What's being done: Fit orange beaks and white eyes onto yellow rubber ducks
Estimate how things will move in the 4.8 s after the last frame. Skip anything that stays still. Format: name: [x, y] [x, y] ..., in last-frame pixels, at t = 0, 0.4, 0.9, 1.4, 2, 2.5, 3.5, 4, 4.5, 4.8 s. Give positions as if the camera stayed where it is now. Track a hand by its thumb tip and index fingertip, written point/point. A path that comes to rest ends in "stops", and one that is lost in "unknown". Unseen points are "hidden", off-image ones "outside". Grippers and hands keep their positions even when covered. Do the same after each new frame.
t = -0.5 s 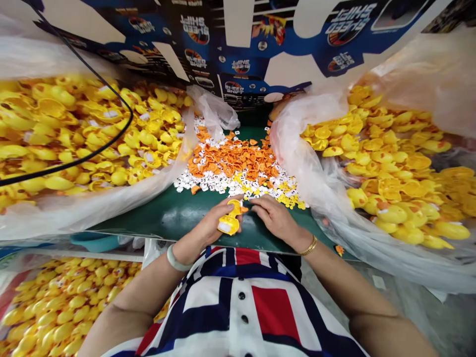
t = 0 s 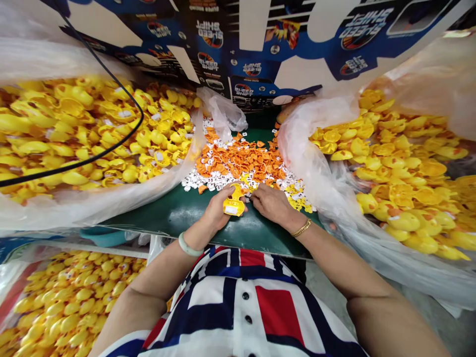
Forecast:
yellow duck shell half with white mechanism: [234, 202] [238, 200] [245, 200] [250, 204] [244, 199] [234, 208] [234, 220] [237, 219] [238, 222] [240, 228]
plain yellow duck shell half: hidden hidden hidden hidden [342, 194] [259, 216] [239, 214] [241, 213] [241, 215] [242, 223]
left hand: [235, 188]/[242, 184] [239, 185]/[241, 182] [247, 184]/[248, 184] [255, 190]/[256, 186] [245, 185]/[247, 182] [234, 194]/[238, 191] [229, 187]/[248, 195] [230, 188]/[252, 197] [236, 191]/[252, 197] [243, 206]/[250, 208]
right hand: [253, 198]/[254, 200] [250, 215]/[245, 213] [252, 215]/[250, 212] [376, 177]/[382, 175] [339, 193]/[331, 184] [267, 213]/[253, 211] [245, 227]/[230, 207] [244, 221]/[234, 208] [241, 224]/[231, 212] [243, 233]/[233, 212]

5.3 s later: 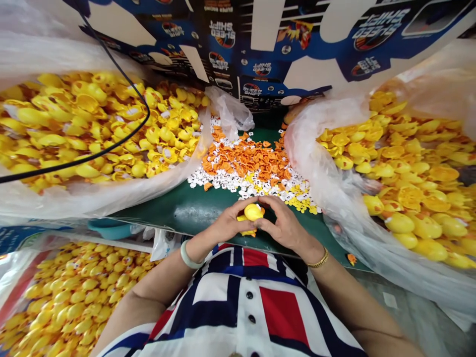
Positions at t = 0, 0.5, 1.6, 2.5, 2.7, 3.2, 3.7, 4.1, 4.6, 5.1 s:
plain yellow duck shell half: [254, 212] [245, 207] [248, 214] hidden hidden hidden hidden hidden hidden hidden
orange duck beak: hidden hidden hidden hidden hidden [239, 219] [230, 207] [236, 208] [238, 211] [240, 209]
left hand: [257, 224]/[258, 198] [248, 217]/[245, 196] [243, 191]/[244, 196] [140, 224]/[137, 221] [215, 213]/[216, 211] [235, 220]/[245, 213] [231, 210]/[233, 202] [239, 213]/[241, 204] [241, 212]/[239, 210] [241, 213]/[242, 208]
right hand: [256, 220]/[257, 199] [245, 224]/[249, 201] [234, 232]/[247, 202] [283, 187]/[282, 189] [279, 186]/[280, 188] [245, 210]/[243, 215] [243, 208]/[243, 209] stops

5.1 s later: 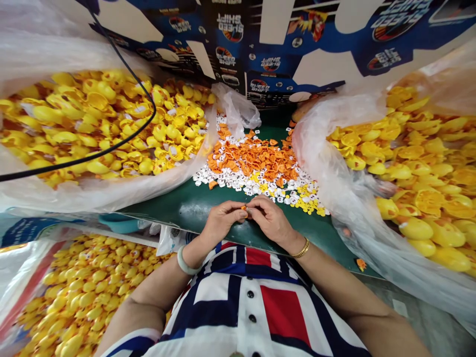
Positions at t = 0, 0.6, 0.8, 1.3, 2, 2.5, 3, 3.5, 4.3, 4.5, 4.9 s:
orange duck beak: [244, 208] [250, 205] [243, 208] [247, 196] hidden hidden hidden hidden hidden hidden hidden
small white eye piece: [249, 206] [252, 200] [245, 204] [247, 192] [251, 165] hidden hidden hidden hidden hidden hidden
yellow duck shell half with white mechanism: hidden hidden hidden [172, 155] [250, 195] [258, 192] [255, 205] [254, 210] [254, 213] [250, 217] [254, 195]
left hand: [245, 212]/[246, 207] [201, 167]/[194, 160] [180, 154]/[172, 147] [179, 156]/[168, 149] [259, 194]/[262, 187] [266, 197]/[267, 181] [260, 196]/[264, 189] [256, 196]/[261, 193] [257, 199]/[263, 196] [255, 200]/[264, 199] [258, 177]/[265, 174]
right hand: [249, 208]/[246, 209] [250, 208]/[249, 198] [244, 212]/[244, 202] [246, 200]/[244, 187] [257, 173]/[252, 161] [270, 193]/[268, 189] [265, 207]/[258, 191] [267, 208]/[260, 189] [267, 211]/[260, 192] [265, 212]/[258, 194] [294, 196]/[291, 197]

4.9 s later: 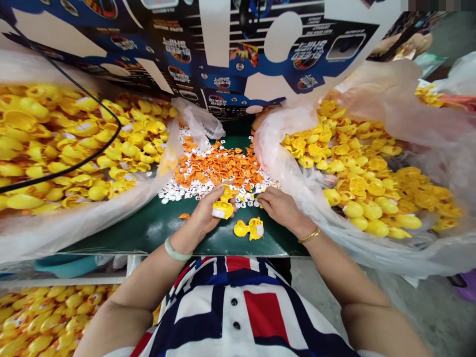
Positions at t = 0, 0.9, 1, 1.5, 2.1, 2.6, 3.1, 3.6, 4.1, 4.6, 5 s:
yellow duck shell half with white mechanism: [223, 205] [230, 202] [227, 200] [215, 195] [212, 199] [220, 202] [224, 198] [224, 198] [233, 204] [225, 209] [225, 212]
plain yellow duck shell half: hidden hidden hidden hidden hidden hidden hidden hidden [262, 179] [228, 199] [229, 201]
left hand: [223, 187]/[232, 183] [232, 184]/[232, 182] [230, 183]/[231, 183] [210, 177]/[214, 178] [207, 182]/[211, 181] [219, 184]/[221, 187] [223, 180]/[226, 181] [220, 180]/[230, 180] [228, 182]/[238, 189] [214, 182]/[233, 190] [215, 183]/[235, 192]
right hand: [262, 199]/[259, 201] [240, 217]/[235, 216] [240, 220]/[233, 217] [233, 219]/[237, 222] [227, 219]/[230, 222] [231, 217]/[225, 215] [286, 171]/[281, 170] [305, 166]/[303, 161] [270, 189]/[264, 174] [233, 217]/[222, 209] [235, 217]/[223, 214]

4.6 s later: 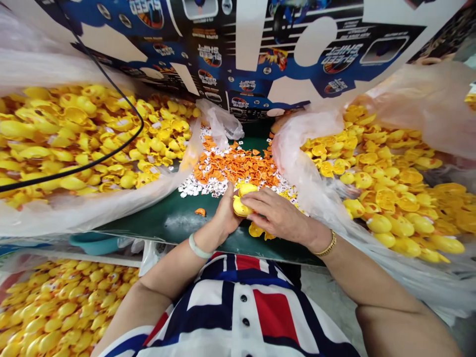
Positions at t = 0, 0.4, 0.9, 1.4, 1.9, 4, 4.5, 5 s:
orange duck beak: hidden hidden hidden hidden hidden hidden [233, 222] [210, 218]
left hand: [232, 180]/[249, 189] [233, 181]/[251, 191] [252, 207]/[250, 187] [249, 219]/[247, 193] [247, 212]/[243, 187] unknown
right hand: [250, 215]/[240, 207] [251, 215]/[239, 211] [250, 212]/[251, 192] [240, 213]/[245, 199] [238, 220]/[242, 199] [264, 189]/[266, 188] [241, 220]/[241, 222] [222, 209]/[219, 214]

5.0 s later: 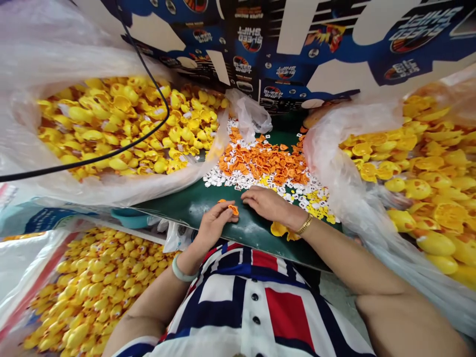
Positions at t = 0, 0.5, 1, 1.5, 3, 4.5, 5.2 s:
yellow duck shell half with white mechanism: [283, 231] [283, 231] [283, 231] [283, 231] [280, 201] [275, 216] [265, 206]
orange duck beak: [234, 209] [236, 199] [250, 200] [254, 202] [285, 214] hidden hidden
small white eye piece: hidden hidden [259, 199] [258, 202] [289, 212] hidden hidden
left hand: [234, 211]/[235, 204] [239, 201]/[234, 199] [252, 202]/[250, 194] [258, 207]/[253, 198] [277, 193]/[276, 186] [280, 203]/[283, 202] [268, 194]/[274, 185]
right hand: [246, 202]/[241, 207] [247, 197]/[245, 200] [259, 199]/[257, 200] [259, 201]/[258, 204] [289, 216]/[284, 206] [284, 216]/[280, 202] [299, 193]/[296, 197]

